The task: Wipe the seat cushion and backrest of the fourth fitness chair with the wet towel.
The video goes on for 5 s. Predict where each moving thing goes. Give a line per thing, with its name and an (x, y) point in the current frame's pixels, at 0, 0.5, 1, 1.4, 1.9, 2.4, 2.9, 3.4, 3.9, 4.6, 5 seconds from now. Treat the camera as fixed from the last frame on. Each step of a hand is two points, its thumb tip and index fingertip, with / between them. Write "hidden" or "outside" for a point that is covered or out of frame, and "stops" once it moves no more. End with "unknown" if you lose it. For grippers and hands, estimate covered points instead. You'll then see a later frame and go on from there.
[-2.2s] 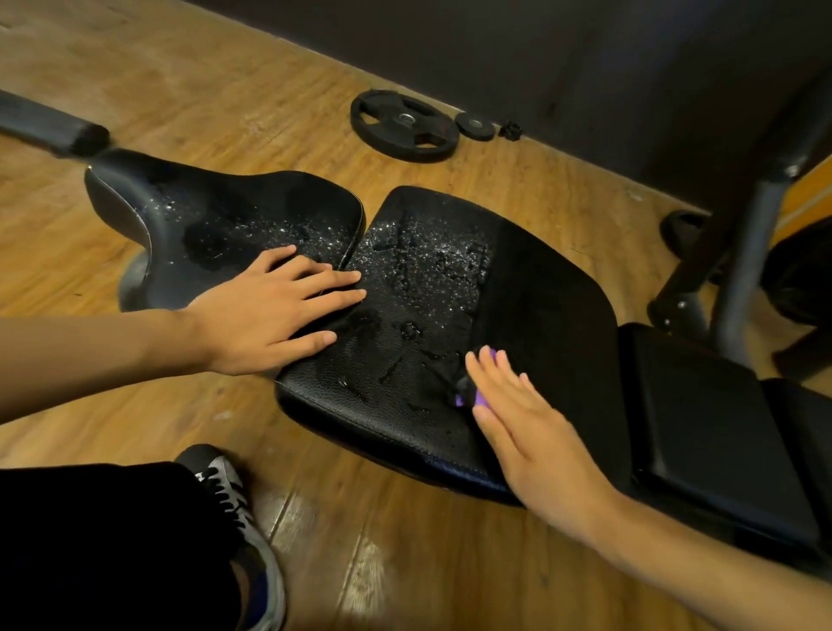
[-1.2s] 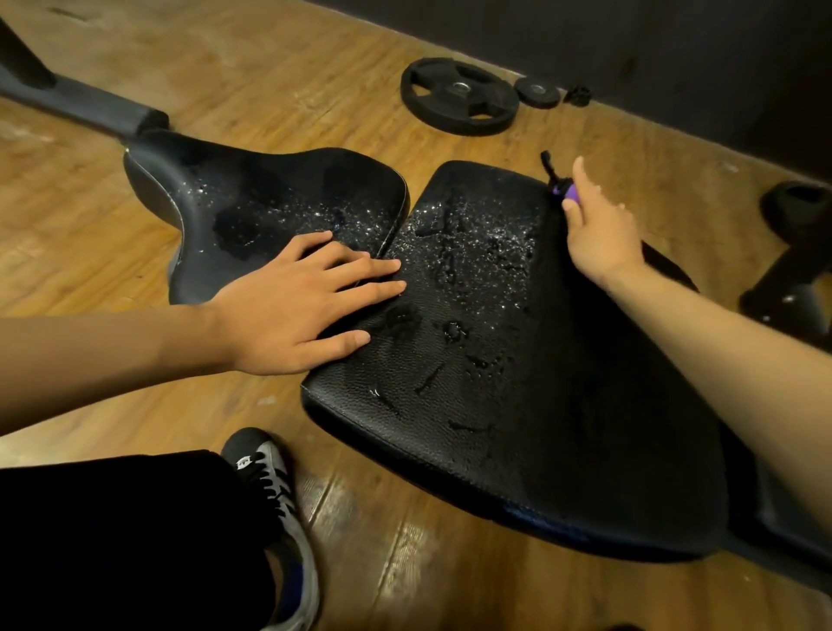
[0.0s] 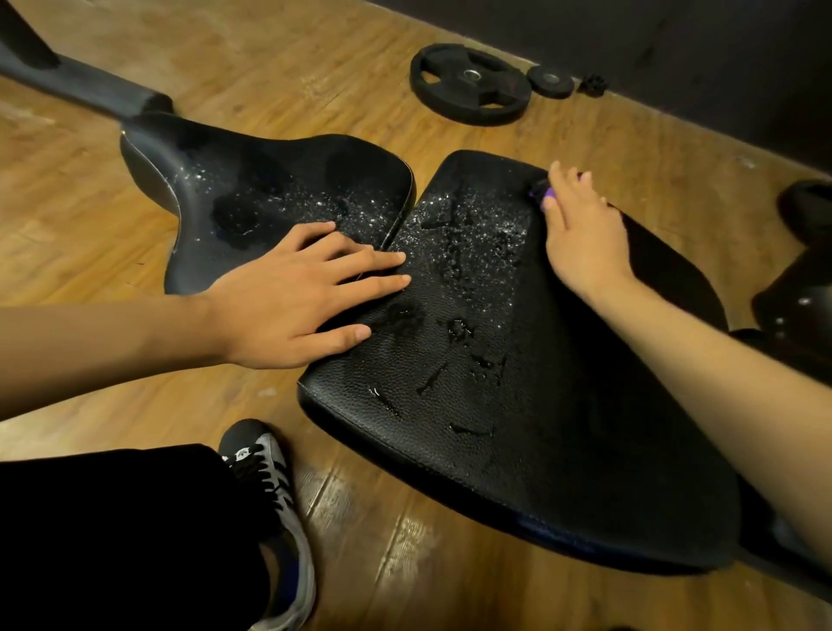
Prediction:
purple and black wiping towel: (554, 198) (490, 437) (419, 337) (579, 483) (418, 426) (529, 242) (542, 176) (500, 309) (491, 314) (523, 167) (467, 339)
left hand: (370, 323)/(400, 275) (371, 323)/(404, 275) (372, 321)/(402, 274) (373, 323)/(402, 276) (372, 322)/(402, 276) (371, 321)/(400, 277) (369, 322)/(399, 275) (372, 319)/(402, 273) (335, 301)/(353, 259) (340, 296)/(346, 242) (341, 300)/(346, 241)
right hand: (553, 200)/(561, 167) (482, 481)/(455, 403) (413, 366)/(390, 316) (581, 515)/(535, 452) (414, 474)/(376, 417) (522, 266)/(507, 219) (538, 179)/(544, 146) (489, 321)/(485, 268) (476, 316)/(490, 262) (514, 172)/(527, 159) (452, 343)/(454, 282)

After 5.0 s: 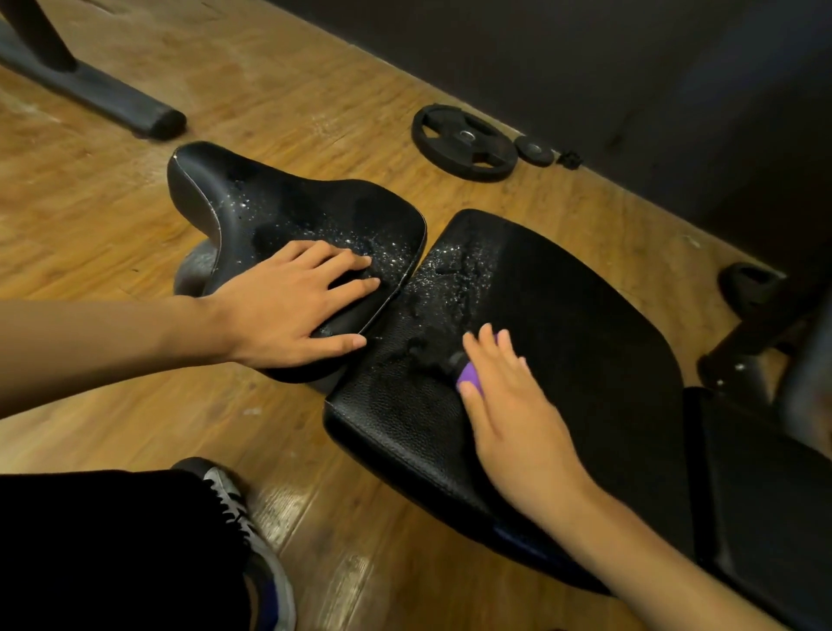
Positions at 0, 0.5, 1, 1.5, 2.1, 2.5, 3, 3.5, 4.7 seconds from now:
purple and black wiping towel: (477, 375) (498, 267) (481, 266) (439, 370) (474, 230) (401, 373) (452, 278) (463, 210) (464, 203)
left hand: (368, 330)/(370, 277) (365, 318)/(372, 278) (353, 314)/(368, 278) (357, 314)/(369, 277) (354, 317)/(366, 280) (354, 314)/(368, 279) (353, 313)/(368, 277) (350, 310)/(365, 279) (344, 311)/(357, 282)
right hand: (464, 377)/(467, 324) (486, 275)/(489, 239) (471, 270)/(478, 234) (429, 384)/(409, 333) (466, 234)/(472, 202) (388, 387)/(375, 327) (443, 286)/(435, 249) (458, 214)/(457, 214) (466, 207)/(466, 208)

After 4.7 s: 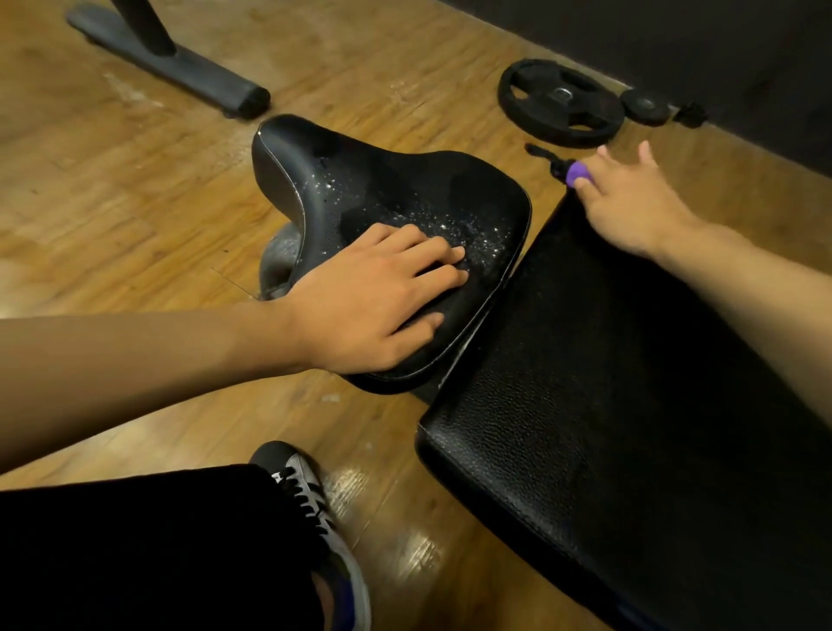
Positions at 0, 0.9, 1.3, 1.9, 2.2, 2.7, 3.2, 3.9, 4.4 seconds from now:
purple and black wiping towel: (581, 176) (531, 371) (563, 203) (397, 453) (437, 416) (553, 255) (535, 215) (563, 258) (588, 172)
left hand: (439, 313)/(453, 276) (441, 313)/(454, 277) (440, 312)/(452, 277) (424, 305)/(440, 273) (423, 305)/(438, 275) (424, 304)/(438, 276) (420, 306)/(435, 277) (436, 308)/(437, 283) (533, 334)/(556, 285)
right hand: (586, 181)/(582, 182) (531, 394)/(501, 331) (561, 209)/(556, 196) (395, 473)/(391, 416) (426, 430)/(410, 396) (540, 262)/(531, 237) (535, 217)/(538, 217) (566, 270)/(565, 226) (591, 172)/(591, 180)

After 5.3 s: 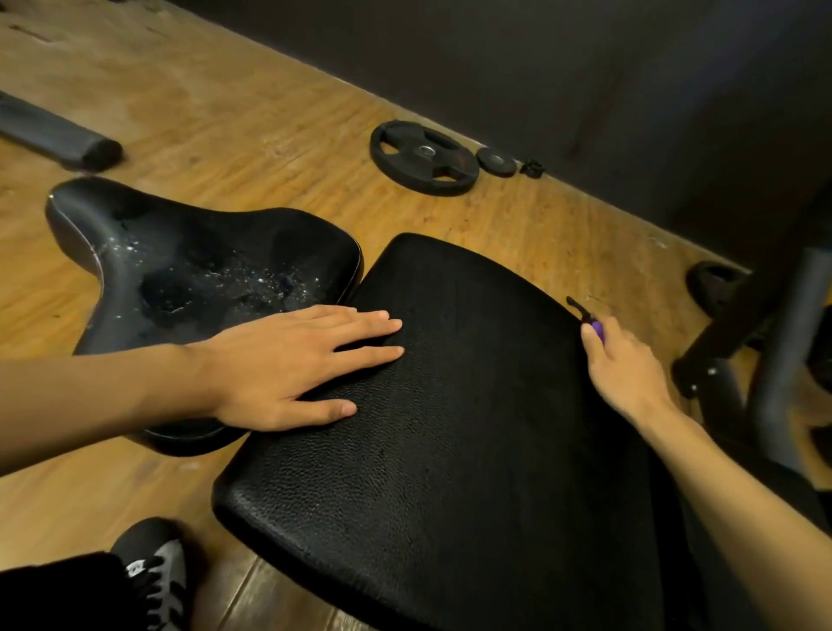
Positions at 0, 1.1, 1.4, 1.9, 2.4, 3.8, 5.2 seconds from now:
purple and black wiping towel: (599, 332) (601, 330) (572, 308) (391, 228) (526, 272) (340, 226) (289, 280)
left hand: (359, 401)/(404, 341) (360, 397)/(402, 339) (362, 398)/(404, 338) (359, 398)/(402, 337) (358, 392)/(399, 338) (267, 329)/(270, 301) (186, 298)/(210, 258)
right hand: (586, 324)/(588, 327) (600, 324)/(585, 328) (573, 303)/(563, 307) (396, 220)/(389, 233) (528, 265)/(514, 274) (333, 218)/(327, 200) (260, 280)/(303, 240)

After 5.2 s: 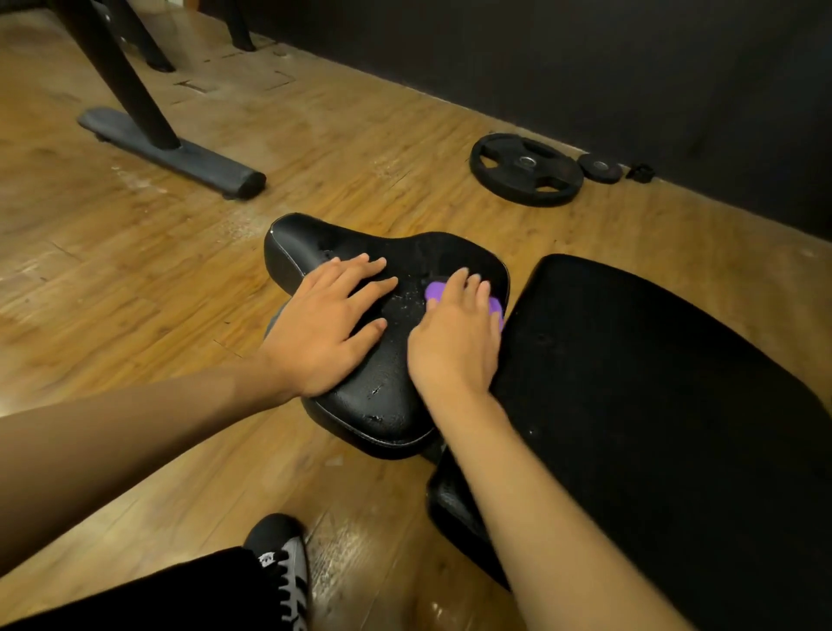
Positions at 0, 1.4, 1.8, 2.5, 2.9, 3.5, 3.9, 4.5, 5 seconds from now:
purple and black wiping towel: (460, 302) (444, 339) (409, 386) (439, 223) (466, 298) (365, 246) (287, 230) (459, 294) (356, 217)
left hand: (385, 319)/(392, 282) (379, 320)/(389, 285) (373, 321)/(391, 284) (381, 320)/(392, 284) (381, 326)/(385, 294) (393, 378)/(416, 336) stops
right hand: (437, 302)/(472, 264) (404, 361)/(454, 304) (363, 404)/(421, 340) (436, 232)/(450, 219) (455, 310)/(453, 271) (368, 257)/(342, 222) (294, 233)/(270, 208) (459, 314)/(430, 274) (361, 220)/(367, 227)

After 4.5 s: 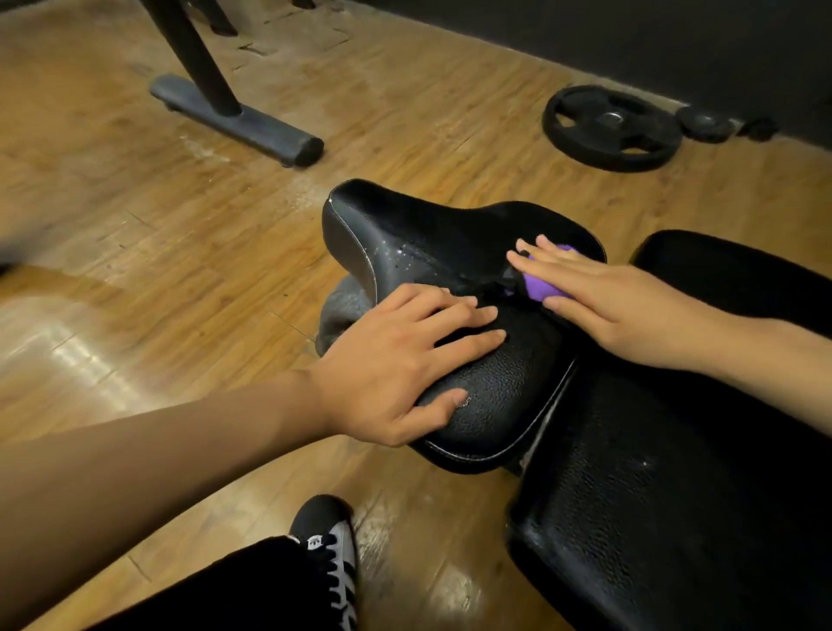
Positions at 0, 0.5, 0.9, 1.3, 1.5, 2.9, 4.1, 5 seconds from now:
purple and black wiping towel: (546, 278) (422, 184) (568, 283) (440, 203) (407, 190) (523, 218) (553, 205) (427, 192)
left hand: (462, 384)/(490, 329) (460, 381)/(484, 329) (463, 384)/(488, 329) (462, 384)/(487, 329) (460, 385)/(485, 331) (461, 382)/(483, 331) (490, 373)/(516, 290) (499, 373)/(515, 296)
right hand: (545, 303)/(510, 253) (429, 188)/(434, 195) (552, 305)/(544, 242) (449, 203)/(434, 199) (415, 182)/(414, 198) (512, 230)/(510, 198) (551, 220)/(519, 197) (423, 191)/(421, 204)

